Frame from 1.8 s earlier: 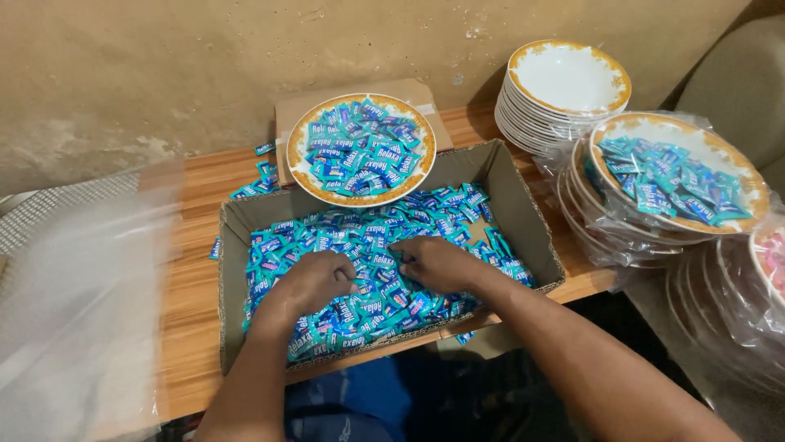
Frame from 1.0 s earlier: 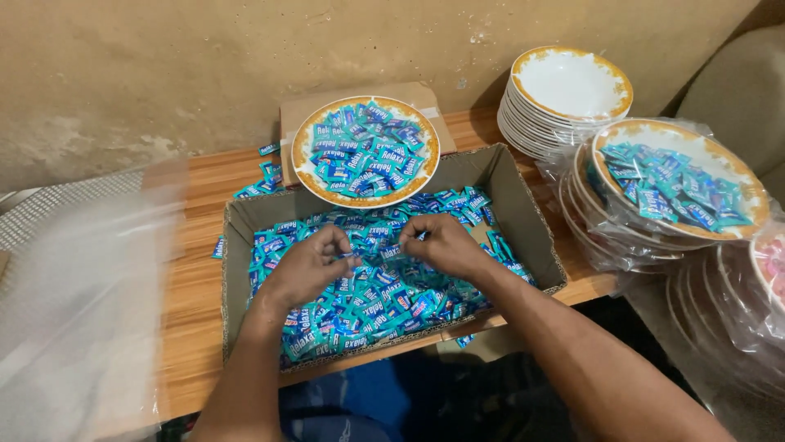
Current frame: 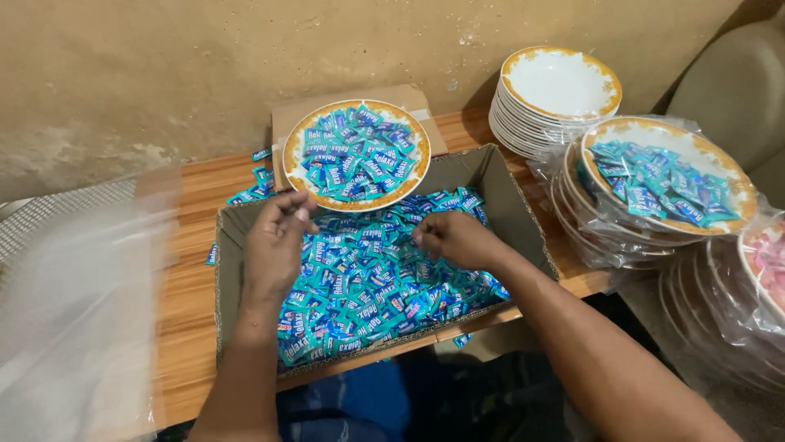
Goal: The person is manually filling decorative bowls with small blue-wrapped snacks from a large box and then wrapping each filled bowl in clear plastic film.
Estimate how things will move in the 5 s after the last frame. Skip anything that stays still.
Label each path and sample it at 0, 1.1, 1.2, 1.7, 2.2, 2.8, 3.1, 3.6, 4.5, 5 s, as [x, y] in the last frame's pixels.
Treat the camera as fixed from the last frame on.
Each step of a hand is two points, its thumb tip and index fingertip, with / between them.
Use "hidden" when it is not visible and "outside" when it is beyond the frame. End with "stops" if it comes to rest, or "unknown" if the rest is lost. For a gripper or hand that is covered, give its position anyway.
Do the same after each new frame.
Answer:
blue-wrapped candy: hidden [328, 242] [325, 240] [337, 214] hidden hidden hidden hidden hidden hidden
blue-wrapped candy: hidden hidden hidden hidden hidden hidden [385, 266] [388, 186] hidden hidden
blue-wrapped candy: hidden hidden hidden hidden hidden hidden [328, 253] [306, 224] hidden hidden
left hand: [301, 215]/[305, 194] [325, 251]/[329, 230] [318, 247]/[326, 227] [325, 221]/[330, 204] [314, 222]/[322, 215] [338, 286]/[339, 278] [329, 251]/[329, 251] [308, 227]/[294, 226] [330, 226]/[328, 228] [339, 293]/[336, 274]
right hand: [418, 238]/[415, 241] [418, 284]/[412, 267] [414, 283]/[410, 261] [407, 221]/[402, 206] [419, 228]/[415, 222] [390, 293]/[389, 281] [394, 268]/[395, 262] [413, 205]/[408, 180] [416, 243]/[406, 239] [394, 284]/[380, 273]

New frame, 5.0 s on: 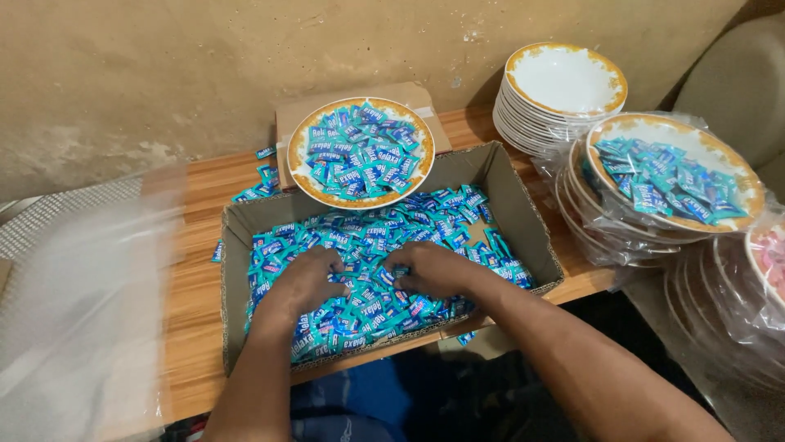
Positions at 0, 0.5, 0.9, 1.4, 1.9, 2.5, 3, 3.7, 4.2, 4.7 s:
blue-wrapped candy: hidden hidden [325, 248] [314, 210] [313, 186] hidden hidden hidden hidden hidden
blue-wrapped candy: hidden hidden hidden hidden [410, 188] [394, 182] hidden hidden hidden hidden
left hand: [343, 291]/[340, 272] [338, 275]/[337, 272] [323, 255]/[332, 241] [299, 217]/[301, 204] [307, 186]/[306, 177] [304, 173]/[306, 167] [309, 188]/[309, 160] [311, 172]/[315, 164] [337, 205]/[332, 196] [318, 219]/[301, 213]
right hand: [398, 281]/[384, 271] [407, 264]/[402, 259] [415, 275]/[403, 258] [417, 265]/[413, 264] [423, 180]/[424, 178] [408, 177]/[414, 159] [395, 179]/[397, 156] [411, 180]/[424, 160] [407, 185]/[431, 171] [417, 185]/[420, 182]

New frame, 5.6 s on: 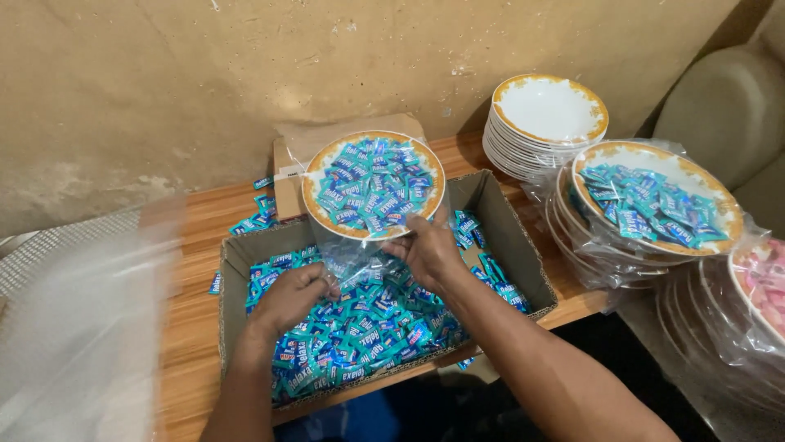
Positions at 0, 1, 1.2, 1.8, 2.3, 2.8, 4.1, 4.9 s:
gold-rimmed bowl of blue candies: [373, 185] [374, 180] [361, 176] [354, 164] [354, 164] [356, 181] [353, 231] [412, 218]
clear plastic bag: [368, 212] [379, 247] [372, 242] [371, 216] [367, 219] [364, 224] [353, 234] [407, 220]
left hand: [328, 282]/[336, 292] [343, 319]/[336, 322] [345, 311]/[340, 316] [326, 259]/[329, 267] [310, 251]/[316, 245] [308, 250]/[315, 250] [284, 246]/[299, 246] [323, 228]/[331, 221]
right hand: [412, 214]/[430, 197] [409, 207]/[419, 198] [399, 207]/[409, 191] [399, 305]/[323, 307] [448, 197]/[425, 211] [430, 212]/[420, 215] [419, 240]/[409, 226] [496, 206]/[484, 185]

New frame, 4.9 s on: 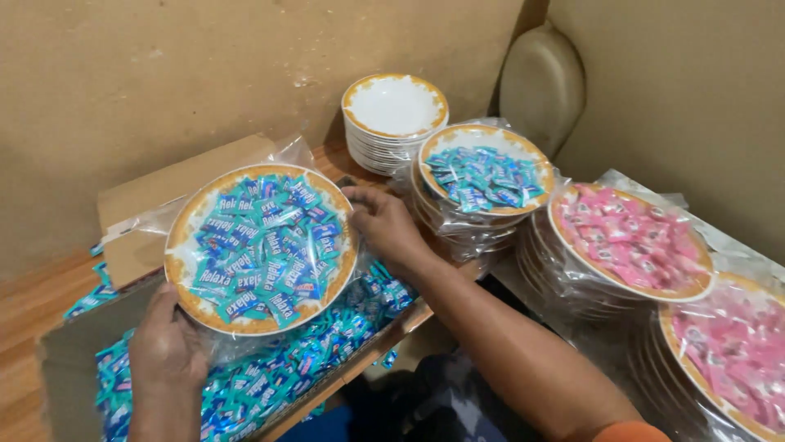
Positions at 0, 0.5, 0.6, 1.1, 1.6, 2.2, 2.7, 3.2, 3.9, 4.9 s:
gold-rimmed bowl of blue candies: [263, 249] [521, 195] [566, 200] [609, 225] [584, 215] stops
clear plastic bag: [263, 252] [516, 198] [562, 206] [601, 236] [580, 220] stops
empty white gold-rimmed bowl: [395, 106] [395, 106] [395, 106] [395, 106] [395, 106] [389, 105] [387, 101] [343, 106] [205, 209] [214, 205]
left hand: [174, 283]/[184, 273] [426, 209]/[432, 198] [475, 212]/[477, 197] [523, 222]/[519, 213] [435, 198]/[433, 197] [305, 159]/[314, 164] [345, 141]/[352, 150] [303, 126]/[298, 134] [201, 264]/[159, 254] outside
right hand: [352, 213]/[338, 195] [595, 169]/[591, 150] [635, 181]/[631, 162] [670, 225]/[663, 205] [635, 148]/[629, 142] [381, 143]/[377, 136] [380, 128]/[377, 127] [351, 99]/[342, 100] [243, 244]/[229, 250] outside

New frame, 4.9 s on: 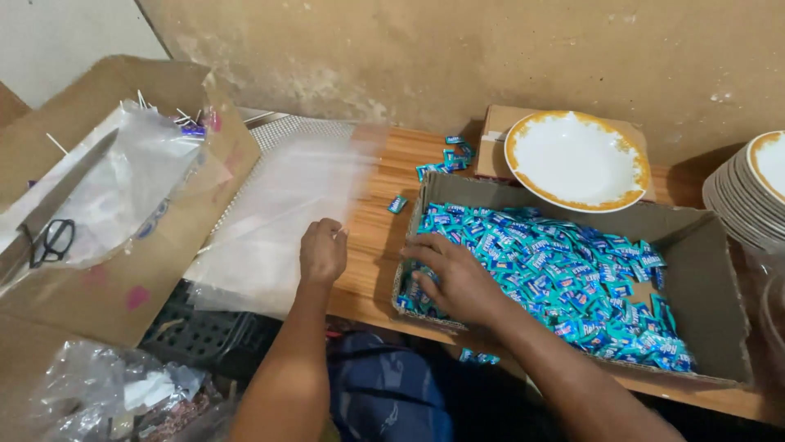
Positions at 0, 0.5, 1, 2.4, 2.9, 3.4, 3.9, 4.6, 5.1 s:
clear plastic bag: [285, 223] [286, 224] [293, 229] [586, 237] [591, 230] [535, 232] [564, 237] [574, 198] [551, 220]
left hand: [344, 231]/[339, 230] [380, 215]/[372, 202] [366, 234]/[371, 231] [533, 200]/[508, 181] [553, 262]/[544, 192] [458, 182]/[470, 179] [484, 209]/[482, 208] [495, 203]/[493, 204] [485, 192]/[508, 188]
right hand: [416, 270]/[399, 252] [429, 272]/[412, 258] [422, 272]/[405, 259] [633, 246]/[633, 235] [648, 261]/[630, 208] [640, 238]/[637, 241] [675, 233]/[673, 239] [572, 241]/[541, 245] [600, 239]/[588, 218]

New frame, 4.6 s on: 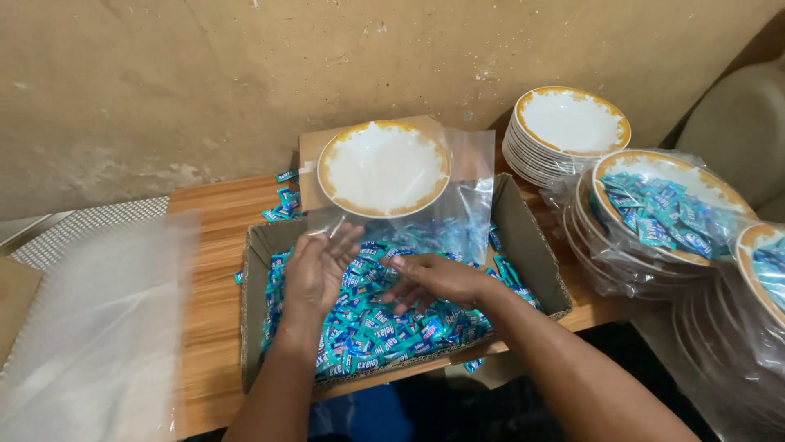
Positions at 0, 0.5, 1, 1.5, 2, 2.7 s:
clear plastic bag: [402, 200] [386, 231] [393, 193] [375, 192] [378, 189] [381, 183]
left hand: [326, 236]/[322, 239] [304, 234]/[329, 219] [328, 246]/[324, 244] [308, 233]/[286, 213] [309, 231]/[306, 215] [350, 246]/[336, 213]
right hand: [391, 256]/[380, 262] [420, 239]/[405, 223] [444, 218]/[440, 195] [430, 218]/[428, 237] [427, 214]/[424, 236] [440, 195]/[432, 241]

